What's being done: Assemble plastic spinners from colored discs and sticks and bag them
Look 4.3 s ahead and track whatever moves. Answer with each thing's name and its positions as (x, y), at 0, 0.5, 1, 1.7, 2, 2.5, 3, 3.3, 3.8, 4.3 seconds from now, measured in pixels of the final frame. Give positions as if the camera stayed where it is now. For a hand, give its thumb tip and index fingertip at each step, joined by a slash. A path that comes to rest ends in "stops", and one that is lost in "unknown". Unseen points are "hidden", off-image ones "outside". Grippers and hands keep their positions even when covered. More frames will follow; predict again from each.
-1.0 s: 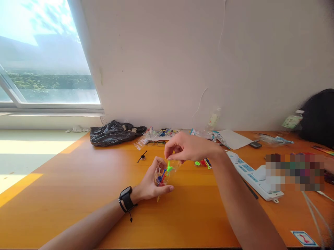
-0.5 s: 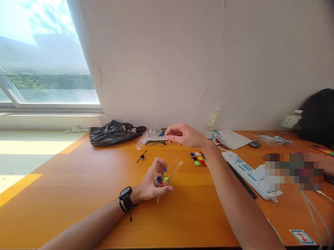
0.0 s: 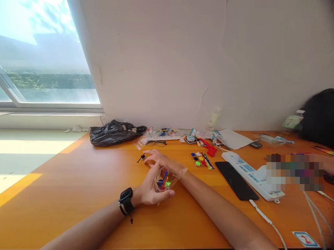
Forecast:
clear plastic bag of spinners: (165, 181) (163, 178) (163, 174) (163, 173) (162, 174) (160, 171) (161, 171) (164, 169) (168, 166) (166, 169)
green spinner: (168, 184) (166, 182) (166, 177) (165, 174) (165, 175) (163, 170) (163, 165) (168, 164) stops
black spinner: (142, 157) (152, 153) (168, 133) (163, 161) (159, 169) hidden hidden hidden hidden hidden
left hand: (174, 195)/(169, 171) (173, 189)/(167, 171) (173, 184)/(165, 168) (173, 180)/(165, 167) (173, 180)/(166, 160) (171, 174)/(162, 162) (160, 161)/(160, 155) (161, 159)/(162, 162) (164, 160)/(163, 159) (162, 158)/(163, 161)
right hand: (151, 170)/(149, 171) (150, 157)/(148, 157) (169, 128)/(166, 129) (166, 151)/(163, 150) (163, 162)/(159, 165) (158, 150)/(158, 154) (172, 159)/(172, 162) (174, 158)/(175, 145) (171, 158)/(172, 159) (172, 157)/(173, 158)

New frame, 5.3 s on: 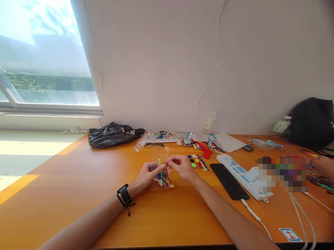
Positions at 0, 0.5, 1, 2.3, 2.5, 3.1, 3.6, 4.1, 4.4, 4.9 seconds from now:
clear plastic bag of spinners: (163, 174) (162, 174) (163, 179) (165, 184) (165, 185) (161, 187) (163, 183) (162, 187) (164, 188) (162, 190)
green spinner: (161, 170) (162, 170) (163, 176) (165, 179) (165, 180) (160, 182) (163, 178) (162, 182) (164, 182) (162, 184)
left hand: (166, 165)/(167, 174) (159, 158)/(162, 167) (159, 160)/(158, 161) (161, 164)/(160, 159) (162, 164)/(160, 159) (162, 166)/(159, 170) (159, 165)/(159, 166) (163, 165)/(159, 170) (164, 165)/(161, 166) (164, 168)/(162, 172)
right hand: (166, 161)/(166, 166) (170, 157)/(170, 162) (170, 160)/(167, 157) (165, 163)/(166, 166) (167, 164)/(169, 167) (168, 166)/(166, 167) (172, 164)/(168, 163) (164, 163)/(162, 169) (163, 165)/(165, 172) (164, 168)/(165, 171)

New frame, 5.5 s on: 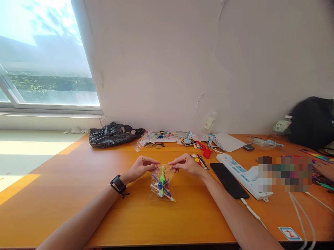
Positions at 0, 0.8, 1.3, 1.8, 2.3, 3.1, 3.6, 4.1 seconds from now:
clear plastic bag of spinners: (162, 183) (164, 183) (163, 183) (164, 182) (164, 178) (165, 180) (164, 180) (161, 174)
green spinner: (162, 178) (164, 178) (163, 179) (164, 178) (164, 174) (164, 175) (164, 175) (159, 169)
left hand: (160, 166)/(161, 168) (160, 166)/(161, 169) (163, 167)/(160, 171) (162, 166)/(159, 168) (160, 164)/(158, 168) (163, 166)/(161, 169) (162, 164)/(158, 169) (158, 158)/(156, 164)
right hand: (172, 167)/(168, 165) (167, 159)/(165, 167) (167, 168)/(168, 170) (172, 168)/(169, 167) (170, 159)/(168, 164) (167, 164)/(166, 170) (168, 164)/(171, 168) (165, 161)/(162, 164)

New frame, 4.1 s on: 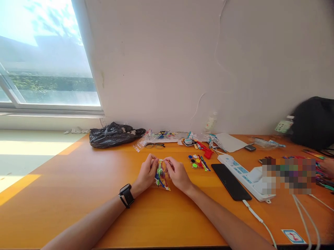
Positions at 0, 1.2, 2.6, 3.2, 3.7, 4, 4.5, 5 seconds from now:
clear plastic bag of spinners: (162, 175) (170, 147) (163, 133) stops
green spinner: (160, 170) (170, 145) hidden hidden hidden hidden hidden hidden
empty clear plastic bag: (141, 142) (141, 142) (141, 135) (154, 167) (159, 176) (159, 177) (149, 166) (150, 170)
blue plastic disc: (190, 157) (190, 157) (190, 157) (190, 157) (190, 157) (189, 156) (181, 161) (169, 168)
left hand: (158, 159)/(157, 164) (157, 159)/(156, 164) (138, 144)/(137, 145) (144, 156)/(145, 157) (161, 174)/(166, 164) (163, 180)/(168, 166) (159, 174)/(161, 178) (154, 167)/(158, 158)
right hand: (166, 162)/(163, 165) (172, 137)/(174, 142) unknown

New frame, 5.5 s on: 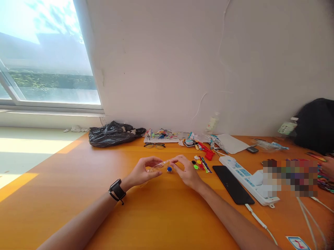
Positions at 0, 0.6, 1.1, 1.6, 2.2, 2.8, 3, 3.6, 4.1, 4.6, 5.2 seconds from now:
empty clear plastic bag: (161, 165) (147, 149) (135, 166) (127, 170) stops
blue plastic disc: (170, 169) (170, 169) (170, 169) (170, 169) (168, 177) (164, 173) (164, 171) (164, 171) (163, 171) (164, 171) (164, 166)
blue plastic stick: (206, 165) (206, 165) (206, 165) (206, 165) (204, 160) (172, 162) (166, 165) (167, 169) (163, 173) (164, 172) (165, 167)
left hand: (162, 171)/(163, 164) (147, 153)/(150, 153) (143, 158)/(147, 154) (158, 168)/(163, 161) (168, 178)/(170, 179) (167, 177)/(167, 173) (168, 175)/(168, 170) (168, 174)/(170, 171) (165, 174)/(166, 174) (166, 170)/(168, 172) (165, 167)/(165, 166)
right hand: (171, 163)/(170, 165) (175, 158)/(174, 155) (208, 160)/(207, 162) (208, 163)/(207, 164) (200, 155)/(203, 157) (172, 166)/(173, 165) (169, 167)/(166, 168) (168, 173)/(166, 170) (168, 172)/(167, 175) (170, 167)/(167, 169) (183, 155)/(187, 176)

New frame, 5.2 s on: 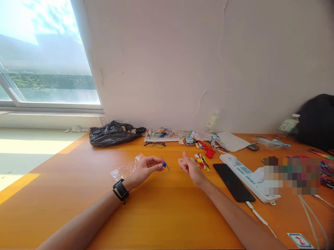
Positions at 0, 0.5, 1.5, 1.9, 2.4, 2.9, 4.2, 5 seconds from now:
blue plastic disc: (164, 165) (165, 166) (165, 167) (166, 169) (180, 161) stops
blue plastic stick: (165, 165) (166, 165) (166, 167) (166, 168) (177, 160) stops
left hand: (166, 165)/(165, 164) (166, 167)/(166, 166) (167, 168)/(166, 167) (168, 172)/(165, 165) (164, 177)/(166, 161) (165, 178)/(169, 168) (160, 170)/(161, 167) (160, 170)/(160, 168)
right hand: (184, 153)/(188, 175) (173, 162)/(169, 167) (169, 168)/(167, 166) (167, 171)/(165, 169) (177, 161)/(177, 162) (179, 161)/(177, 164) (206, 160)/(207, 163) (206, 161)/(206, 163)

